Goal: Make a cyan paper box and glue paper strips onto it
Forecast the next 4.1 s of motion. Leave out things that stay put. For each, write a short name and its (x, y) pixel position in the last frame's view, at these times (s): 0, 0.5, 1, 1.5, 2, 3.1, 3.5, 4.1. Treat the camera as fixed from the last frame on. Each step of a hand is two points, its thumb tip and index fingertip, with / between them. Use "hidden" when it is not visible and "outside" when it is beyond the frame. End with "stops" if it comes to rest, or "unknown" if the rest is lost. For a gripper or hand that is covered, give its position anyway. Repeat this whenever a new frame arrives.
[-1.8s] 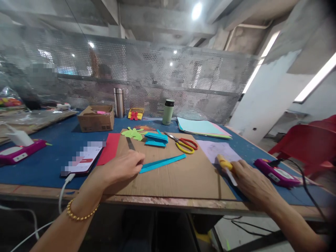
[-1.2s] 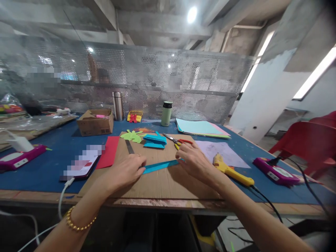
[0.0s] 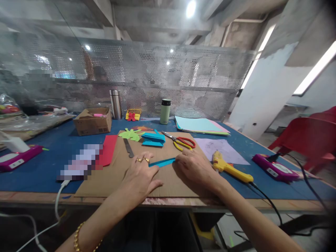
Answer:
long cyan paper strip: (163, 163) (163, 163) (164, 163) (165, 163) (166, 163) (174, 160) (171, 162) (157, 165)
left hand: (161, 180)/(156, 173) (151, 166)/(158, 167) (152, 168)/(157, 170) (153, 170)/(161, 171) (159, 168)/(166, 167) (167, 165)/(169, 165) (162, 165)/(165, 167) (140, 166)/(152, 164)
right hand: (181, 160)/(181, 165) (180, 161)/(181, 167) (178, 162)/(178, 167) (178, 161)/(180, 168) (179, 163)/(175, 167) (190, 154)/(184, 156) (180, 159)/(176, 163) (178, 162)/(177, 168)

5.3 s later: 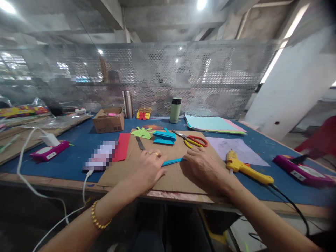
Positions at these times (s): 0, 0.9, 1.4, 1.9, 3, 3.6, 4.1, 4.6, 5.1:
long cyan paper strip: (169, 162) (176, 144) (190, 137) (180, 149) (195, 136) (190, 156) (188, 166) stops
folded cyan paper box: (164, 137) (164, 137) (164, 137) (164, 137) (166, 137) (166, 122) (188, 133) (178, 139) (177, 142)
left hand: (163, 166)/(164, 161) (170, 145)/(170, 150) (180, 143)/(180, 148) (183, 149)/(181, 153) (156, 135)/(163, 128) (155, 126)/(156, 125) (187, 147)/(184, 142) (182, 136)/(181, 137) (182, 139)/(181, 139)
right hand: (190, 161)/(188, 166) (180, 142)/(183, 146) (192, 127)/(191, 135) (197, 125)/(198, 134) (189, 133)/(189, 136) (186, 147)/(185, 148) (188, 138)/(187, 140) (186, 137)/(185, 145) (193, 132)/(190, 139)

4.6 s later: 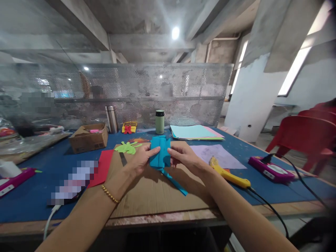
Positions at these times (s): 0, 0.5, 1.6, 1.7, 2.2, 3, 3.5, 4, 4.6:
yellow hot glue gun: (223, 173) (223, 173) (223, 173) (223, 173) (223, 173) (215, 169) (218, 169) (193, 172) (188, 168)
folded cyan paper box: (160, 152) (160, 155) (159, 140) (158, 141) (159, 141) (157, 144) (156, 143) (156, 142) (160, 145)
left hand: (163, 148)/(163, 149) (163, 151)/(163, 151) (165, 144)/(163, 148) (164, 145)/(160, 147) (160, 148)/(154, 147) (158, 148)/(153, 148) stops
right hand: (167, 149)/(167, 157) (172, 144)/(171, 150) unknown

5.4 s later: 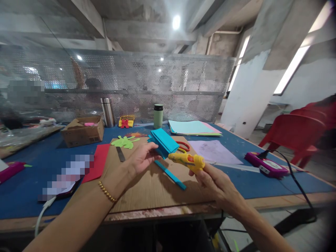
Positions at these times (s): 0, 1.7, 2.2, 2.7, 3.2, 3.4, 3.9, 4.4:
yellow hot glue gun: (192, 162) (215, 160) (218, 163) stops
long cyan paper strip: (170, 174) (170, 174) (164, 170) (155, 155) (164, 148) (161, 154) (213, 183) hidden
folded cyan paper box: (164, 142) (152, 136) (139, 129) (141, 131) (147, 135) (152, 144) (155, 148) (158, 146)
left hand: (159, 146)/(157, 145) (151, 139)/(147, 139) (139, 133)/(136, 133) (140, 134)/(137, 134) (146, 139)/(144, 137) (151, 145)/(150, 143) (149, 153)/(149, 142) (147, 157)/(155, 148)
right hand: (197, 170)/(193, 177) (218, 162)/(220, 163) (157, 158)/(161, 162) (165, 156)/(164, 160) (169, 151)/(164, 152) (171, 158)/(162, 152) (168, 164)/(166, 166) (169, 162)/(165, 162)

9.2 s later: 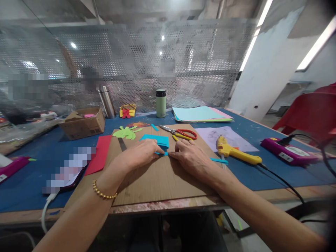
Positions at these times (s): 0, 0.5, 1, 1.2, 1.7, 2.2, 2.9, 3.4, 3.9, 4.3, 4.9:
long cyan paper strip: (214, 160) (215, 160) (214, 161) (215, 161) (215, 161) (199, 136) (175, 96) (164, 91) (161, 87) (149, 158) (156, 172)
folded cyan paper box: hidden (156, 142) (156, 142) (156, 142) (155, 141) (156, 129) (164, 152) (159, 147) (160, 152) (155, 154) (151, 153)
right hand: (174, 155)/(170, 158) (174, 156)/(169, 158) (173, 156)/(170, 160) (172, 157)/(170, 159) (173, 157)/(170, 160) (189, 147)/(182, 141) (167, 130)/(172, 136) (158, 123)/(165, 127) (159, 123)/(163, 130) (156, 128)/(152, 130) (155, 134)/(151, 136)

